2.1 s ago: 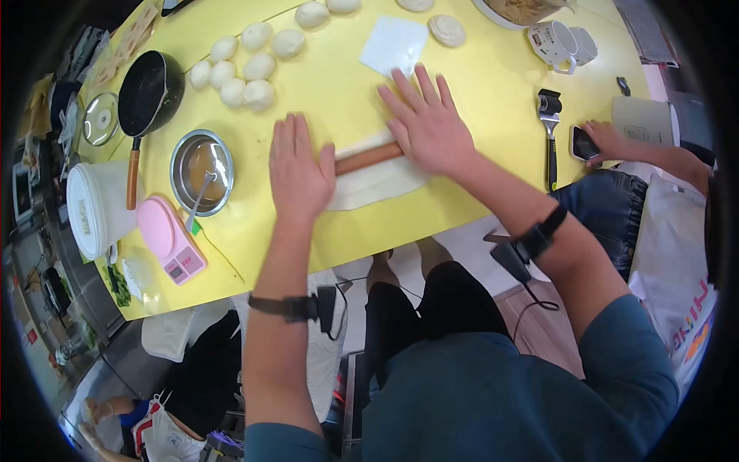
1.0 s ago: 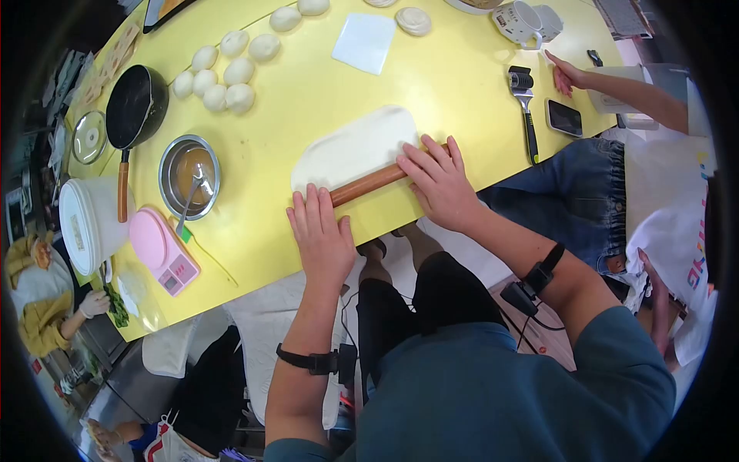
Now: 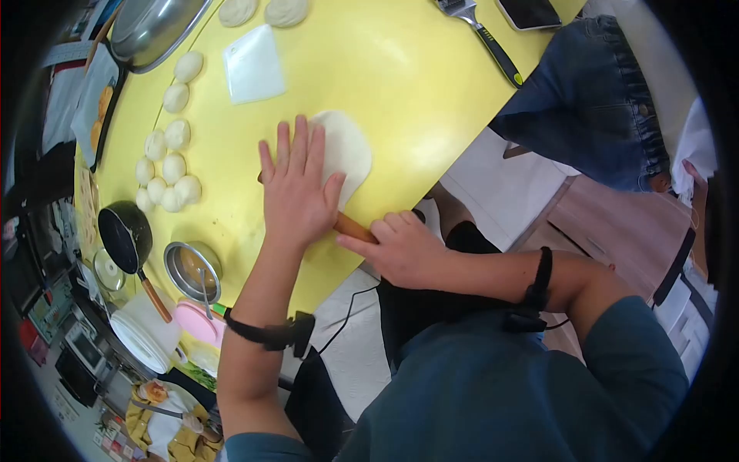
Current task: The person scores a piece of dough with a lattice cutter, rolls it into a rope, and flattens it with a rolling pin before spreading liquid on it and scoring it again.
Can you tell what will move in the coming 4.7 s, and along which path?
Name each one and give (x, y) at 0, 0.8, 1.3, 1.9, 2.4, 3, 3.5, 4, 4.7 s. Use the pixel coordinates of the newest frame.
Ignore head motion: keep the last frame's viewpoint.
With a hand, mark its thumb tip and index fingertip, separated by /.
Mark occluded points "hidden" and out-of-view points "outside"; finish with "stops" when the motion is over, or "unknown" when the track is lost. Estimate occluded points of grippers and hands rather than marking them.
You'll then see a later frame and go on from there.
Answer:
wooden rolling pin: (329, 217) (376, 146) (386, 134) (321, 197) (302, 252) (283, 279) (366, 31) (363, 43) (386, 32)
left hand: (335, 172)/(315, 126) (410, 83)/(405, 40) (401, 106)/(398, 62) (383, 228)/(338, 226) (360, 259)/(312, 274) (329, 305)/(297, 293) (209, 317)/(214, 316) (190, 324)/(197, 319) (214, 321)/(217, 311)
right hand: (374, 256)/(347, 236) (411, 205)/(405, 155) (424, 184)/(414, 134) (313, 182)/(304, 208) (271, 277)/(248, 279) (282, 292)/(254, 281) (397, 58)/(404, 43) (404, 66)/(394, 37) (414, 57)/(420, 31)

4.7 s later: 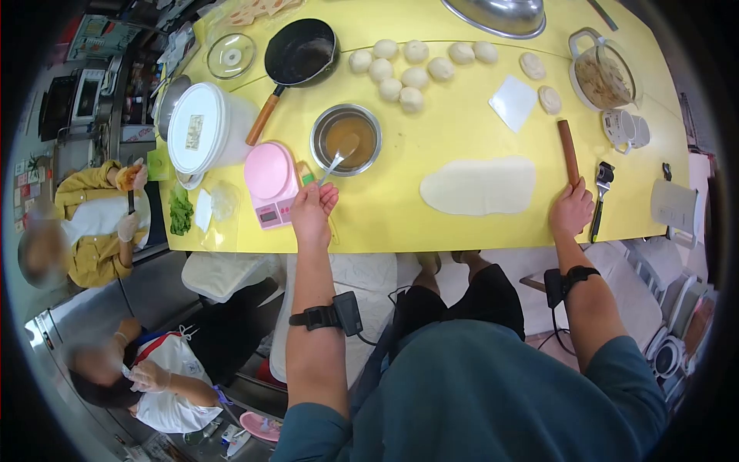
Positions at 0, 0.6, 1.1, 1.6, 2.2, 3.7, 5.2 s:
metal spoon: (330, 169) (318, 165) (329, 165) (495, 189) (526, 200) (331, 163) (502, 174)
left hand: (310, 185)/(317, 181) (294, 192)/(301, 190) (310, 199)/(318, 196) (475, 208)/(474, 203) (515, 231)/(512, 221) (307, 186)/(312, 183) (480, 188)/(476, 182)

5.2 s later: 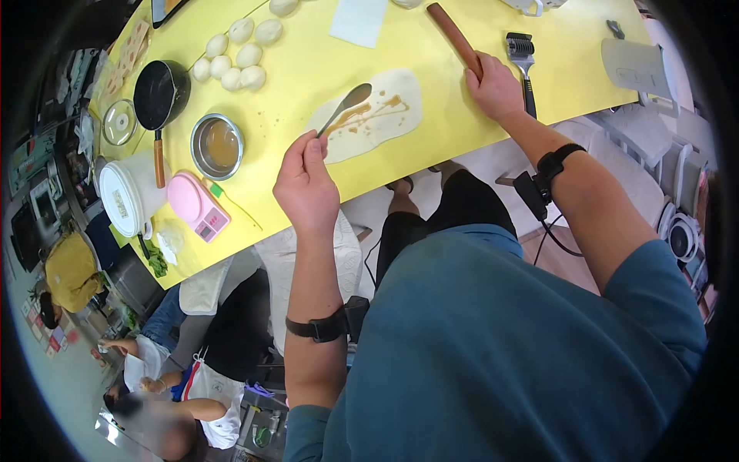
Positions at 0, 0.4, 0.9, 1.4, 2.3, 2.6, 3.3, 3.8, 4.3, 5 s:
metal spoon: (338, 112) (312, 152) (294, 164) (217, 167) stops
yellow and green pastry brush: (232, 202) (232, 202) (232, 202) (232, 202) (287, 203) (295, 202) (334, 140) (390, 111) (421, 119) (408, 123)
left hand: (310, 143)/(311, 135) (297, 193)/(293, 182) (271, 194)/(279, 187) (212, 193)/(215, 187) (287, 212)/(289, 192) (297, 192)/(295, 188) (345, 127)/(337, 120) (401, 104)/(395, 98) (424, 117)/(415, 107) (417, 116)/(410, 116)

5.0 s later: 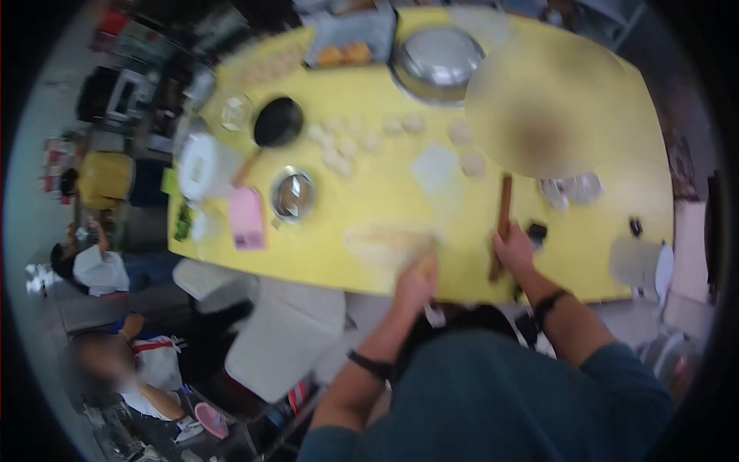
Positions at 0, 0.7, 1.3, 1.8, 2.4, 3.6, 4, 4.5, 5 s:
yellow and green pastry brush: (425, 262) (341, 257) (345, 257) (405, 268) (420, 268) (347, 269) (396, 266) (430, 253) (403, 280)
left hand: (433, 260)/(429, 258) (350, 252)/(344, 245) (352, 258)/(349, 248) (413, 269)/(411, 266) (428, 267)/(426, 254) (354, 268)/(354, 262) (402, 265)/(400, 259) (434, 258)/(433, 247) (410, 286)/(406, 276)
right hand: (495, 233)/(508, 225) (496, 230)/(510, 231) (495, 231)/(509, 231) (496, 230)/(508, 231) (496, 232)/(509, 234) (495, 231)/(509, 233) (496, 233)/(511, 234) (496, 239)/(512, 232) (522, 254)/(533, 242)

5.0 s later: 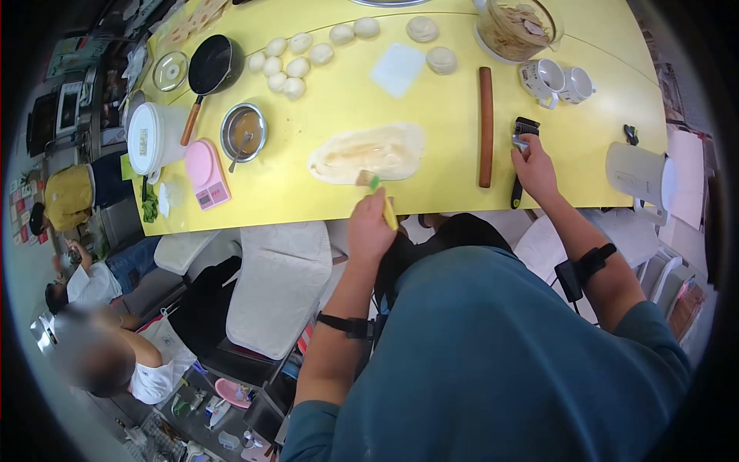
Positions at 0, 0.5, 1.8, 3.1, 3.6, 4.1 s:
yellow and green pastry brush: (381, 196) (398, 162) (247, 190) stops
black-handled lattice roller cutter: (522, 159) (522, 158) (334, 151) (456, 134) (323, 168) (369, 159)
left hand: (390, 201)/(383, 190) (404, 160)/(404, 154) (251, 199)/(262, 196) (298, 239)/(304, 236) (285, 257)/(293, 255) (285, 253)/(292, 251)
right hand: (513, 153)/(522, 140) (510, 175)/(529, 177) (342, 158)/(336, 146) (471, 148)/(458, 133) (333, 177)/(325, 168) (377, 167)/(370, 155)

